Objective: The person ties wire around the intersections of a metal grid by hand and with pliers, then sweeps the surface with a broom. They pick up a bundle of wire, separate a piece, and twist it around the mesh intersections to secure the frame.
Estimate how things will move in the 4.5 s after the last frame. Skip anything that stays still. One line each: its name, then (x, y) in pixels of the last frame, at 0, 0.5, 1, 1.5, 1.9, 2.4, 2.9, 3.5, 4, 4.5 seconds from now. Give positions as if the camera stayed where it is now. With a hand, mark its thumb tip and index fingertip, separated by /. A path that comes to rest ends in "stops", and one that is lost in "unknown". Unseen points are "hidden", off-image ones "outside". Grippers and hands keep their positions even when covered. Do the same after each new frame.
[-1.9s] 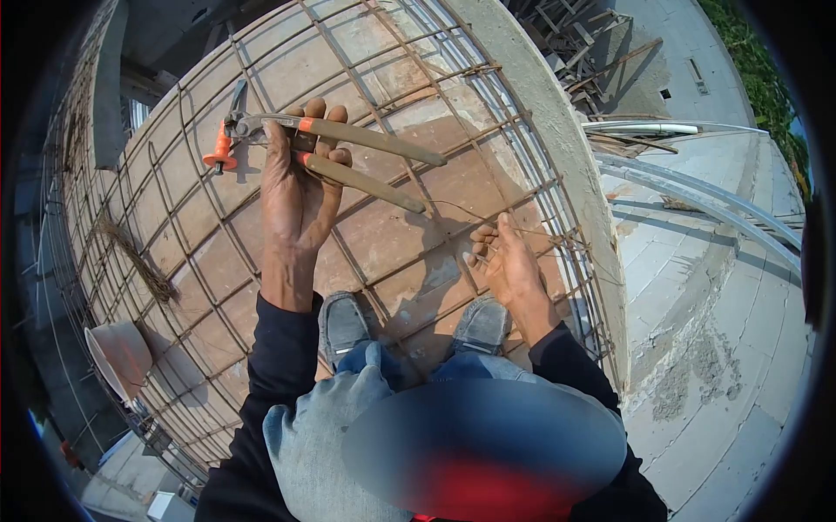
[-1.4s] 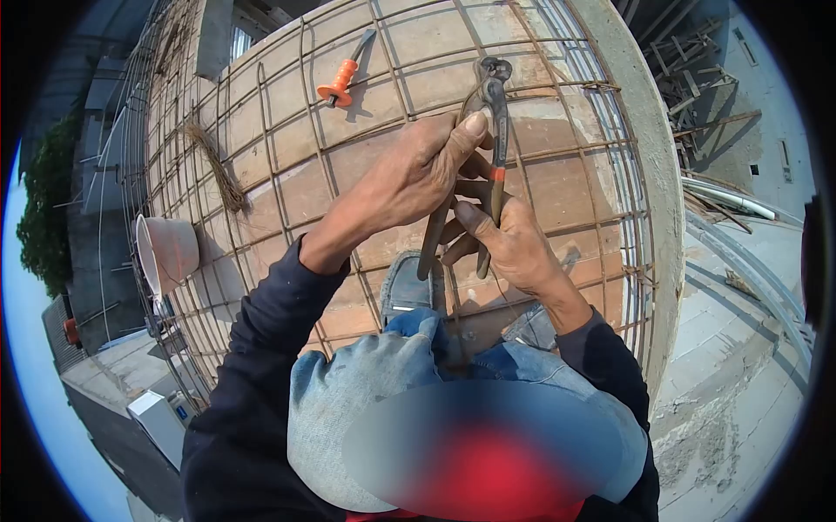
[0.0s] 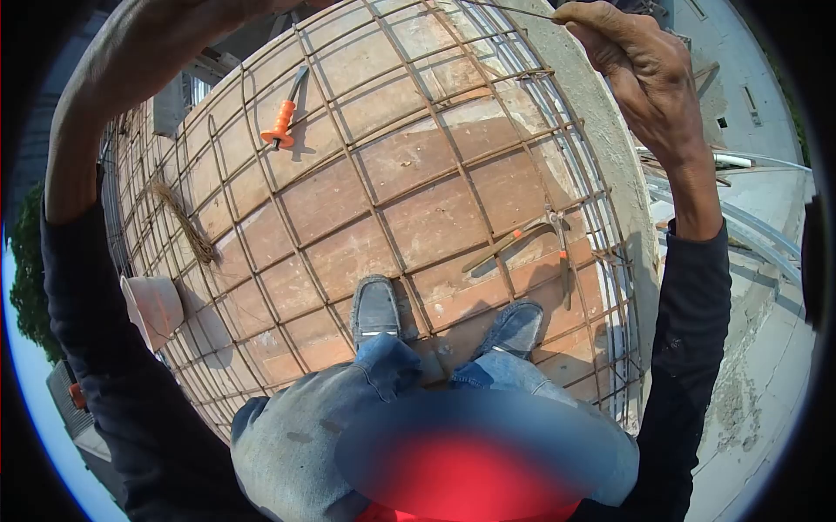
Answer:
long-handled pincer pliers with orange bands: (542, 235) (542, 235) (542, 235) (542, 235) (542, 235) (542, 235) (542, 243) (542, 248) (452, 206) (413, 161)
thin piece of tie wire: (516, 10) (432, 233) (457, 173) (457, 177) (454, 171) (467, 127) (491, 41) (490, 202) (470, 192) (473, 182)
left hand: (285, 8)/(296, 14) (425, 240)/(427, 232) (446, 191)/(453, 193) (450, 191)/(457, 192) (452, 180)/(454, 177) (492, 137)/(488, 131) (506, 98)/(507, 98) (490, 216)/(480, 220) (498, 186)/(518, 204) (472, 185)/(477, 197)
right hand: (586, 48)/(571, 25) (454, 214)/(441, 206) (475, 145)/(470, 139) (471, 154)/(460, 146) (468, 171)/(465, 161) (454, 181)/(443, 173) (458, 154)/(467, 154) (557, 286)/(568, 282) (536, 250)/(547, 234) (508, 177)/(511, 179)

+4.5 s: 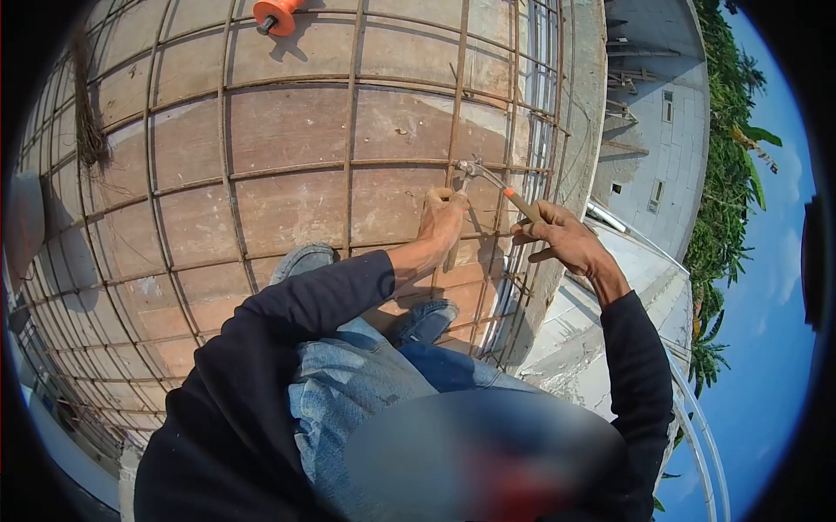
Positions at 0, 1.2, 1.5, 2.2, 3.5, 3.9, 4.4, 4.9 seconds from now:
long-handled pincer pliers with orange bands: (496, 192) (500, 180) (494, 179) (492, 180) (489, 200) (504, 155) (507, 170) (529, 173)
left hand: (462, 193)/(453, 200) (461, 190)/(461, 194) (457, 193)/(457, 195) (450, 196)/(449, 198) (487, 176)/(504, 192) (491, 143)/(504, 145) (506, 192)/(487, 166) (515, 189)/(528, 168)
right hand: (528, 229)/(521, 225) (535, 211)/(540, 205) (528, 208)/(528, 202) (529, 200)/(522, 206) (518, 220)/(506, 224) (546, 163)/(548, 133) (542, 194)/(549, 198) (551, 176)/(553, 156)

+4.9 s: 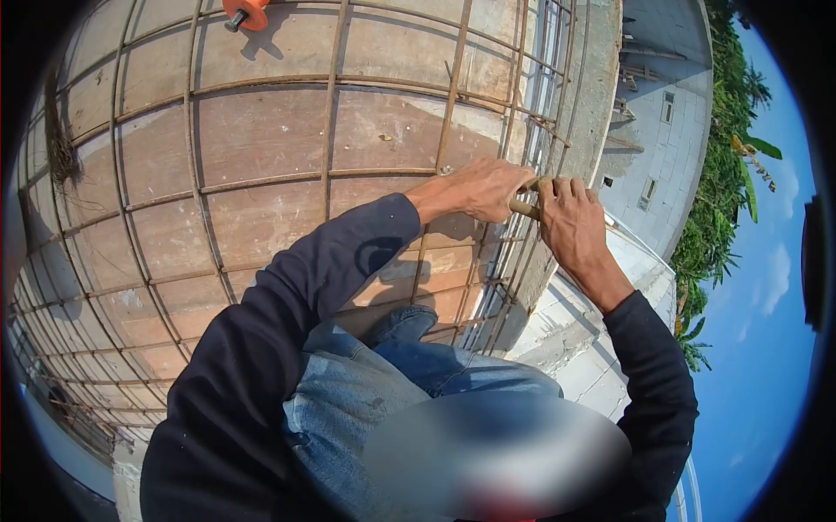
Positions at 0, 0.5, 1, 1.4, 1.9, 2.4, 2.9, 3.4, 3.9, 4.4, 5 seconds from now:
long-handled pincer pliers with orange bands: (522, 201) (519, 213) (514, 221) (487, 246) (435, 256) (433, 321) (421, 316) (437, 285) (383, 334) (466, 287) (467, 284)
thin piece of tie wire: hidden hidden hidden hidden (417, 228) (431, 245) (393, 234) (402, 253) (324, 221) hidden (408, 324)
left hand: (505, 208)/(521, 186) (498, 217)/(512, 207) (501, 216)/(512, 197) (481, 234)/(494, 223) (425, 249)/(404, 209) (449, 267)/(438, 244) (419, 220)/(396, 216) (428, 235)/(413, 220) (297, 54)/(330, 36) unknown
right hand: (546, 201)/(551, 179) (528, 229)/(547, 202) (536, 238)/(544, 236) (495, 270)/(478, 258) (420, 308)/(420, 296) (427, 356)/(428, 332) (427, 365)/(413, 341) (420, 348)/(410, 322) (410, 362)/(403, 350) (447, 320)/(457, 308) (419, 334)/(425, 335)

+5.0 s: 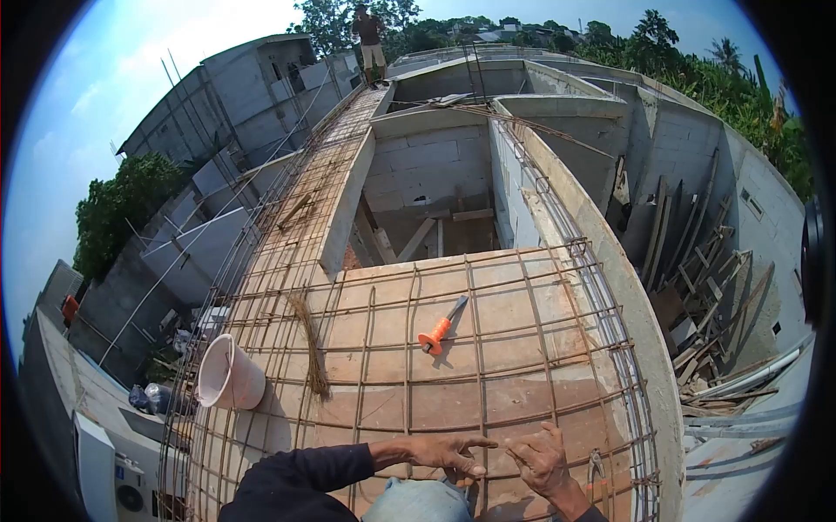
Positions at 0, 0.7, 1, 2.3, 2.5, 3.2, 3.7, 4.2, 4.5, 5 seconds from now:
thin piece of tie wire: (503, 445) (431, 405) (395, 413) (529, 428) (544, 423) (554, 410) (551, 410) (592, 342) (608, 399) (504, 364)
left hand: (481, 462)/(490, 458) (338, 407)/(348, 407) (324, 386)/(332, 385) (509, 450)/(515, 452) (531, 436)/(536, 440) (548, 420)/(547, 422) (550, 417)/(546, 418) (596, 401)/(591, 397) (649, 421)/(649, 421) (478, 346)/(489, 341)
right hand: (514, 458)/(509, 445) (532, 425)/(535, 411) (478, 429)/(480, 428) (584, 392)/(586, 386) (573, 396)/(573, 391) (563, 399)/(565, 388) (559, 407)/(560, 404) (545, 421)/(541, 408) (551, 403)/(552, 406) (593, 437)/(605, 439)

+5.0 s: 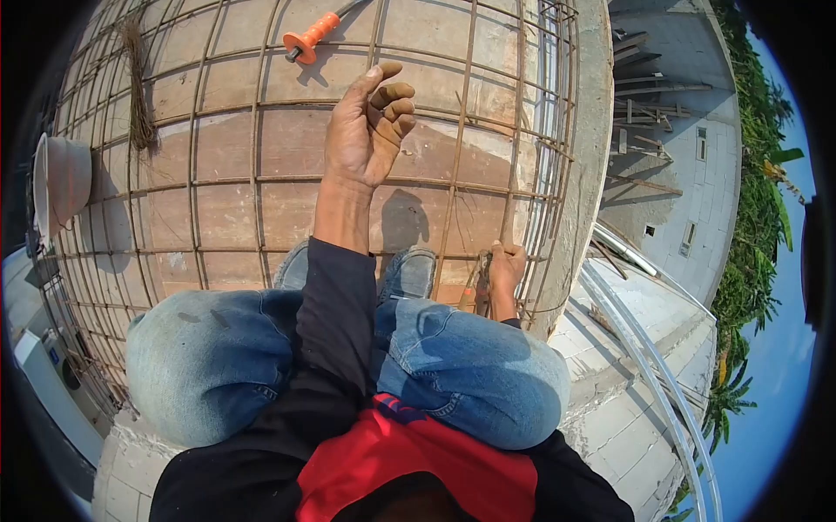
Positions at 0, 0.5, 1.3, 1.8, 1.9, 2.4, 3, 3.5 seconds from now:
long-handled pincer pliers with orange bands: (481, 281) (478, 283) (490, 224) (495, 191) (521, 168) (479, 180) (470, 177) (479, 169)
thin piece of tie wire: (425, 124) (449, 200) (458, 205) (450, 196) (448, 197) (447, 192) (446, 195) (455, 191)
left hand: (387, 78)/(409, 74) (452, 213)/(440, 214) (468, 219)/(472, 224) (461, 207)/(474, 216) (456, 207)/(469, 219) (458, 195)/(473, 205) (456, 199)/(473, 211) (468, 192)/(485, 207)
right hand: (489, 239)/(499, 246) (483, 279)/(489, 293) (506, 234)/(514, 248) (514, 209)/(513, 194) (537, 193)/(537, 172) (511, 208)/(498, 199) (497, 202)/(492, 198) (526, 178)/(513, 153)

